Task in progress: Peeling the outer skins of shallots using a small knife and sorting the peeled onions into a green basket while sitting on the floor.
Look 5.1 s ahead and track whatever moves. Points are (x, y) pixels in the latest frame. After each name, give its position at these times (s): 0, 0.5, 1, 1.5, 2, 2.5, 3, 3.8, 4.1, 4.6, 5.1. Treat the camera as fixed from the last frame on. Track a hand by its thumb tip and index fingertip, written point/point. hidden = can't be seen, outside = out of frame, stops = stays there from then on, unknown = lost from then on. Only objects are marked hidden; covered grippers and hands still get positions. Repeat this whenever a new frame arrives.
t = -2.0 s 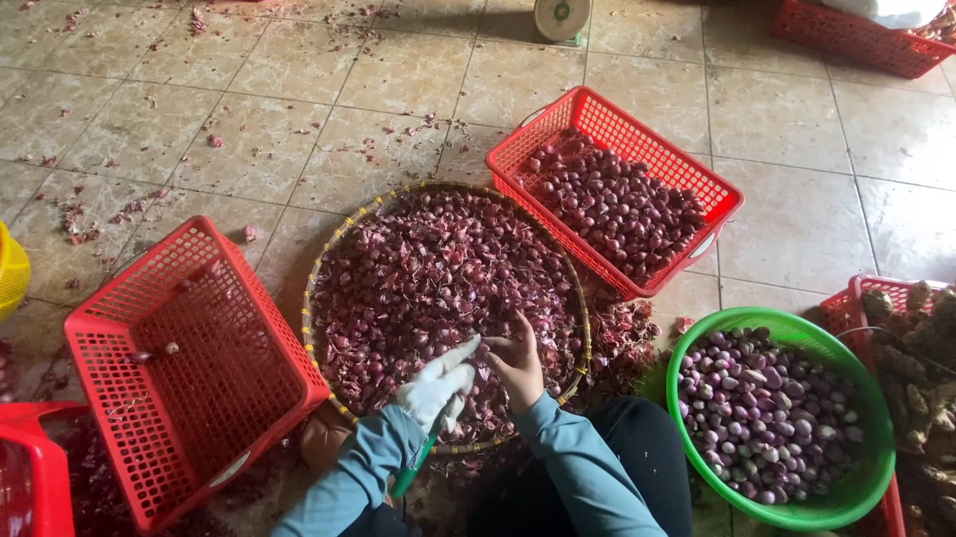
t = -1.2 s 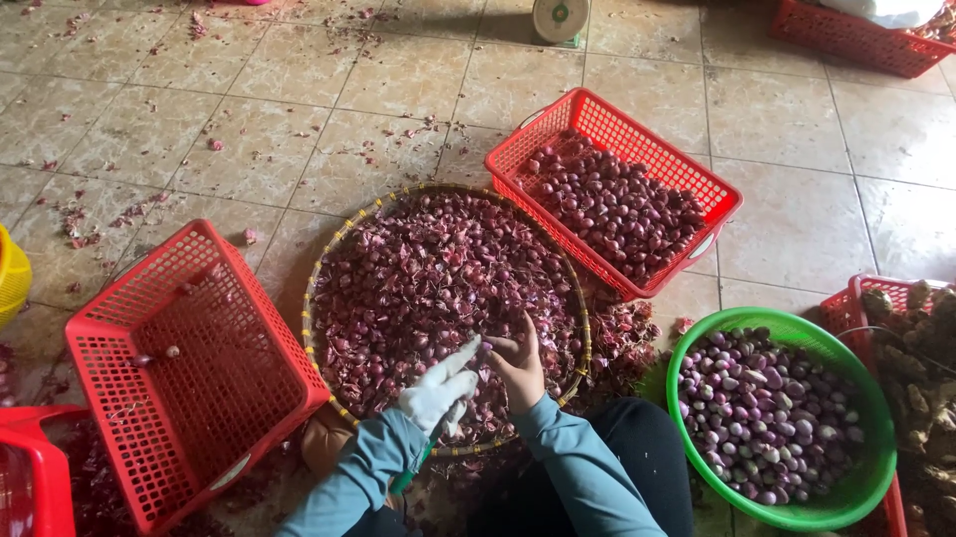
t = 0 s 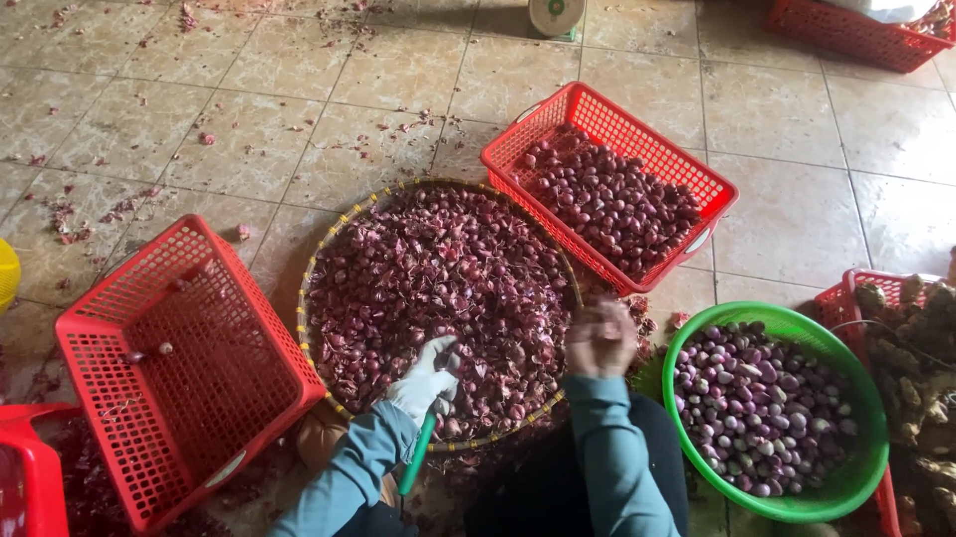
left hand: (453, 380)/(451, 337) (456, 353)/(452, 375) (444, 351)/(443, 329) (456, 366)/(465, 342) (455, 365)/(463, 341) (456, 362)/(464, 338) (438, 350)/(438, 325) (450, 353)/(453, 332) (457, 360)/(462, 335) (462, 360)/(463, 339) (445, 350)/(446, 329)
right hand: (626, 314)/(627, 314) (490, 351)/(483, 343) (466, 375)/(462, 359) (471, 355)/(476, 333) (473, 350)/(474, 329) (478, 348)/(476, 329) (481, 346)/(480, 328) (476, 349)/(479, 331) (473, 352)/(479, 326) (471, 351)/(481, 326) (483, 345)/(487, 336)

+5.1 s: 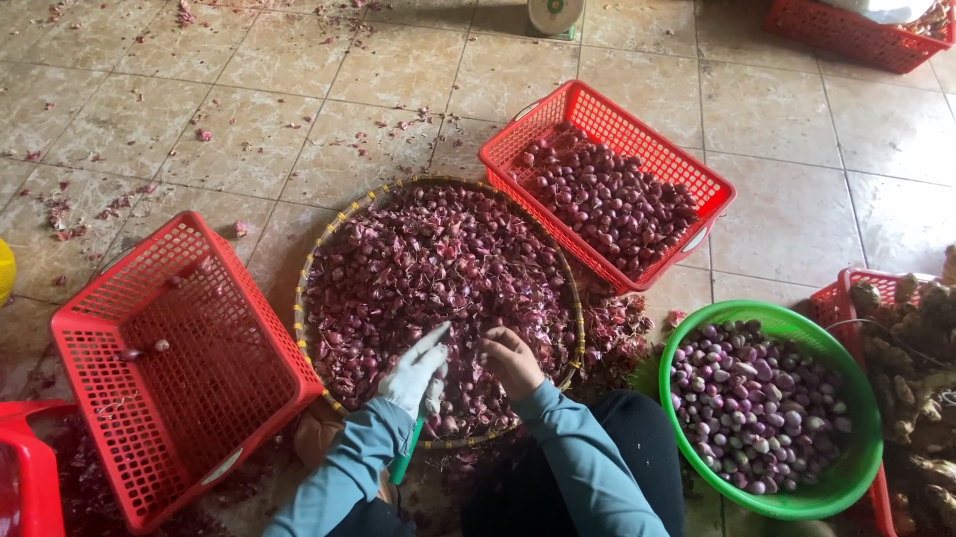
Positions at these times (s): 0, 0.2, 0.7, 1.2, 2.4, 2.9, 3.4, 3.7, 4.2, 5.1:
left hand: (443, 348)/(444, 327) (440, 348)/(440, 331) (440, 351)/(437, 330) (443, 352)/(441, 330) (449, 354)/(452, 334) (452, 355)/(448, 319) (438, 348)/(438, 323) (440, 349)/(438, 326) (443, 352)/(442, 329) (458, 363)/(458, 324)
right hand: (481, 343)/(485, 333) (496, 331)/(500, 321) (482, 346)/(472, 331) (470, 360)/(468, 345) (478, 342)/(479, 320) (478, 340)/(484, 324) (544, 300)/(557, 268) (483, 335)/(473, 327) (489, 347)/(483, 337) (476, 344)/(475, 327)

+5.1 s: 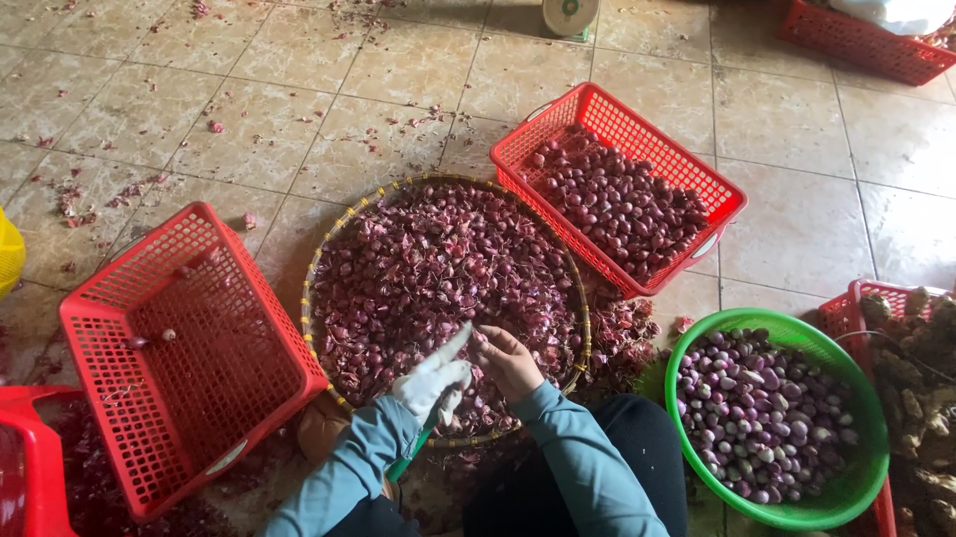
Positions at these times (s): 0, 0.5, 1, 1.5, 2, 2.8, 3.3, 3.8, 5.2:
left hand: (464, 363)/(465, 323) (468, 365)/(470, 332) (447, 345)/(447, 322) (454, 350)/(453, 325) (459, 347)/(459, 322) (449, 342)/(447, 321) (453, 347)/(453, 325) (459, 354)/(459, 333) (460, 362)/(462, 334)

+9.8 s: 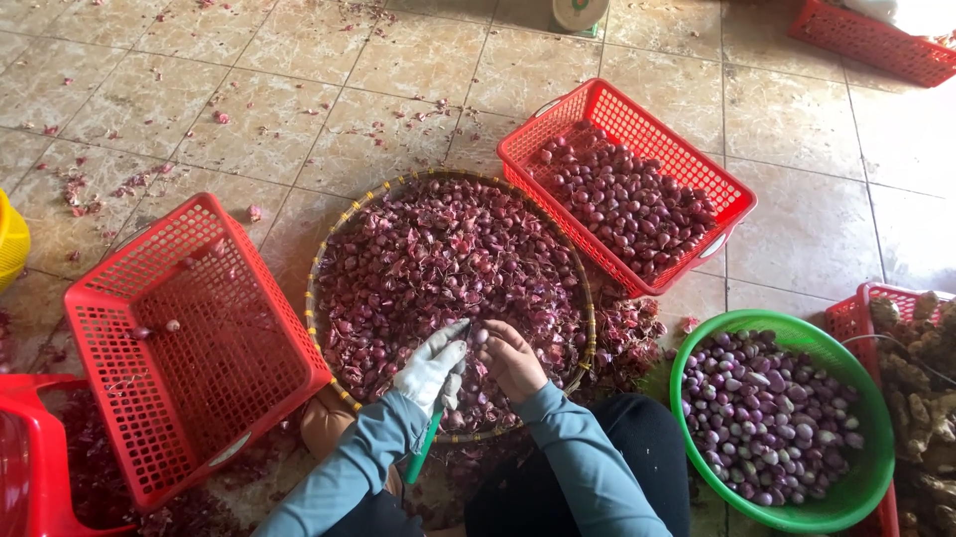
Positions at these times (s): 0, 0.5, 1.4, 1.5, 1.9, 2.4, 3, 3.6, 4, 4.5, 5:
small purple shallot: (481, 336) (484, 331) (488, 337) (486, 336) (484, 334) (483, 337) (490, 338) (484, 333) (487, 337) (487, 333) (523, 319)
left hand: (459, 344)/(463, 322) (467, 347)/(471, 324) (475, 355)/(479, 327) (471, 352)/(475, 327) (461, 344)/(462, 321) (464, 348)/(467, 322) (474, 357)/(477, 326) (465, 347)/(465, 324) (474, 355)/(476, 328) (473, 354)/(475, 329) (458, 344)/(455, 325)
right hand: (488, 339)/(486, 318) (489, 338)/(488, 319) (488, 338)/(492, 327) (487, 339)/(491, 327) (489, 339)/(492, 322) (480, 340)/(487, 320) (491, 337)/(493, 329) (487, 337)/(494, 329) (481, 344)/(495, 325) (483, 341)/(499, 326) (541, 316)/(534, 311)

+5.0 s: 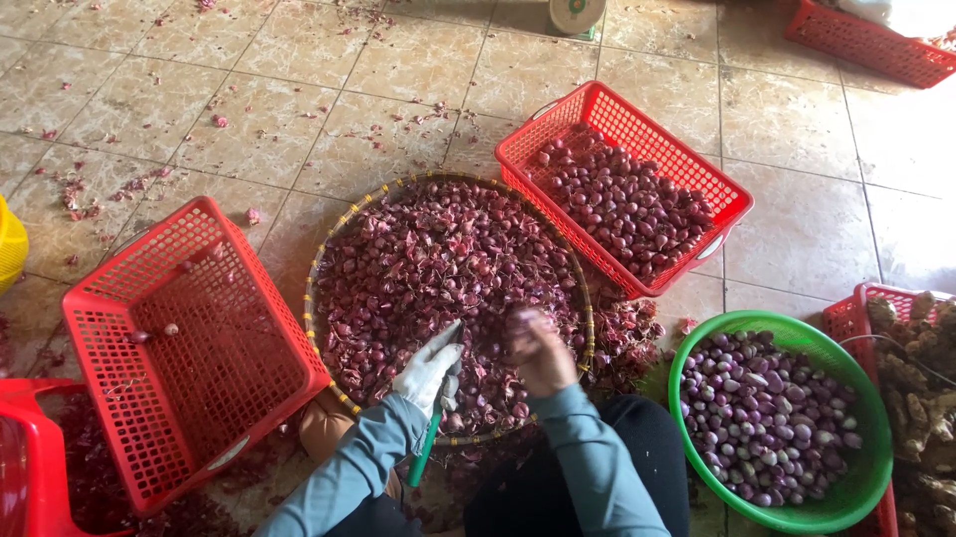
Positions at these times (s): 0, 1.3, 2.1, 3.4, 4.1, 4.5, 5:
left hand: (457, 345)/(454, 326) (462, 354)/(456, 326) (466, 358)/(477, 327) (464, 350)/(465, 325) (453, 348)/(446, 322) stops
right hand: (540, 317)/(533, 312) (475, 352)/(475, 327) (494, 344)/(492, 324) (490, 344)/(496, 335) (477, 333)/(475, 332) (479, 348)/(471, 338) (491, 339)/(481, 321)

